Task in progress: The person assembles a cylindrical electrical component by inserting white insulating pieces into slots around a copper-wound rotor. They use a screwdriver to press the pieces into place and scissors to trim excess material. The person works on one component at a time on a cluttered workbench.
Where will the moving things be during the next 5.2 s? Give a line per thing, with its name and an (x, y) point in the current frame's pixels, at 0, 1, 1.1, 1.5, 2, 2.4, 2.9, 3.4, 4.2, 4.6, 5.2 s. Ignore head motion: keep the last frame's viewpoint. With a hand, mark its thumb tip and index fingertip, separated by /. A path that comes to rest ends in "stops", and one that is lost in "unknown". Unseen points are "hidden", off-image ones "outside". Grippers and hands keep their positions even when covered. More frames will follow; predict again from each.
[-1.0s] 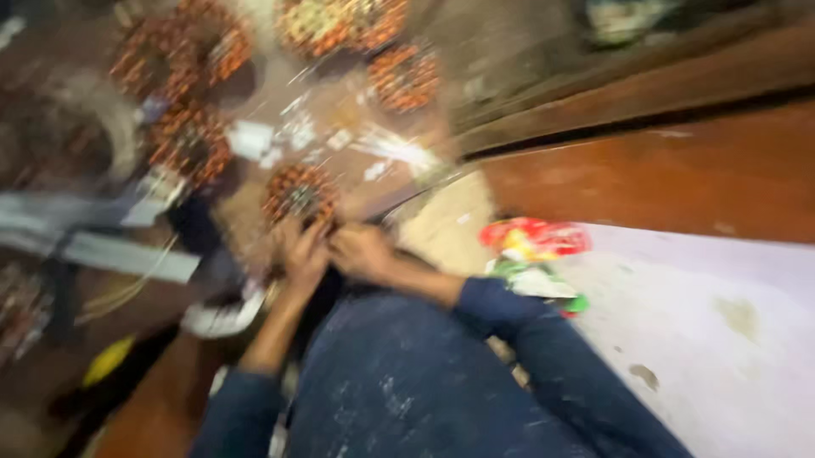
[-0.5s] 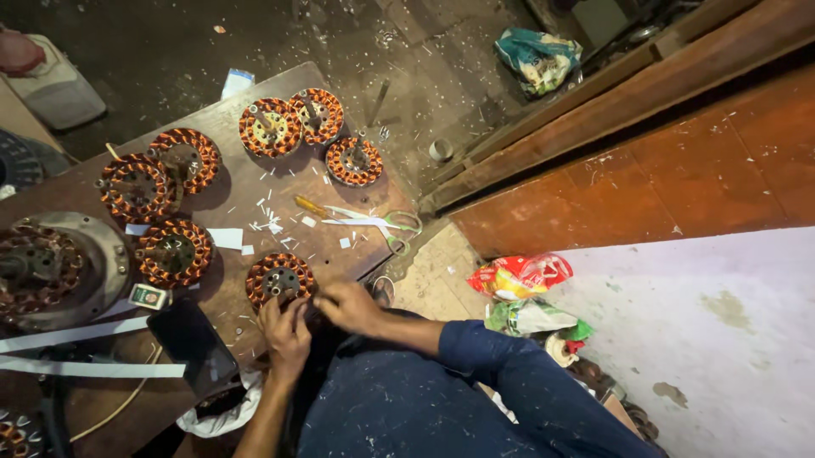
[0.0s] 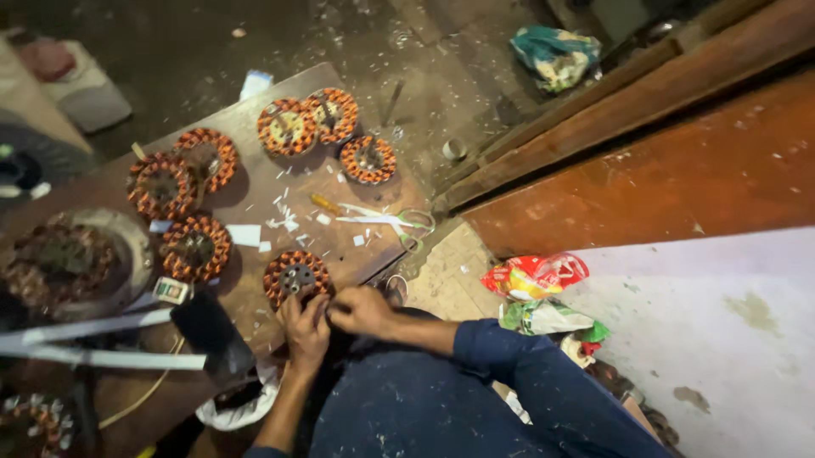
green-handled scissors: (391, 221) (391, 221) (391, 221) (391, 221) (317, 308) (332, 366) (339, 319) (332, 236) (376, 213) stops
left hand: (323, 302)/(323, 289) (326, 320)/(320, 309) (314, 315)/(311, 311) (300, 315)/(290, 307) (308, 341)/(306, 336) (317, 339)/(314, 334) (265, 352)/(257, 347) (316, 315)/(310, 310) (298, 298)/(285, 287) (329, 362)/(317, 345) (308, 303)/(324, 309)
right hand: (329, 301)/(331, 294) (388, 250)/(383, 226) (388, 246)/(381, 225) (394, 257)/(381, 223) (407, 259)/(387, 224) (430, 294)/(400, 281) (413, 276)/(393, 268) (382, 242)/(365, 223) (346, 261)/(319, 236) (311, 318)/(297, 312) (416, 240)/(395, 210)

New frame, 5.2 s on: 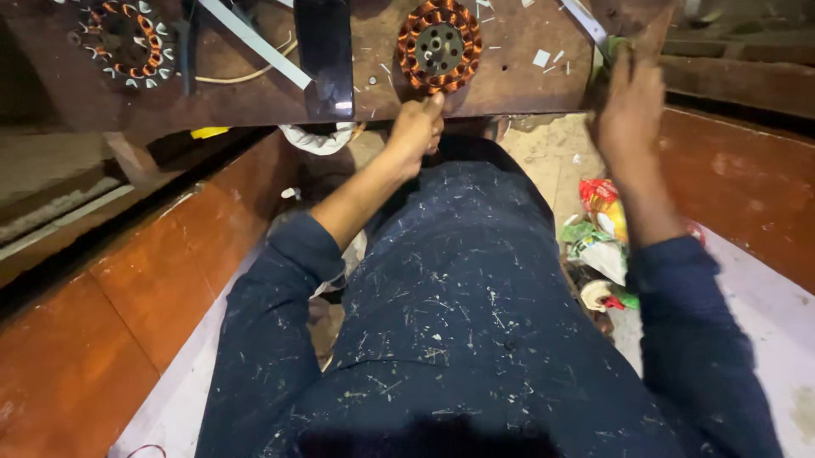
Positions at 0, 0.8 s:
green-handled scissors: (602, 41) (502, 197)
left hand: (437, 97)/(446, 114) (423, 187)/(435, 196)
right hand: (598, 107)/(613, 51) (534, 218)/(501, 194)

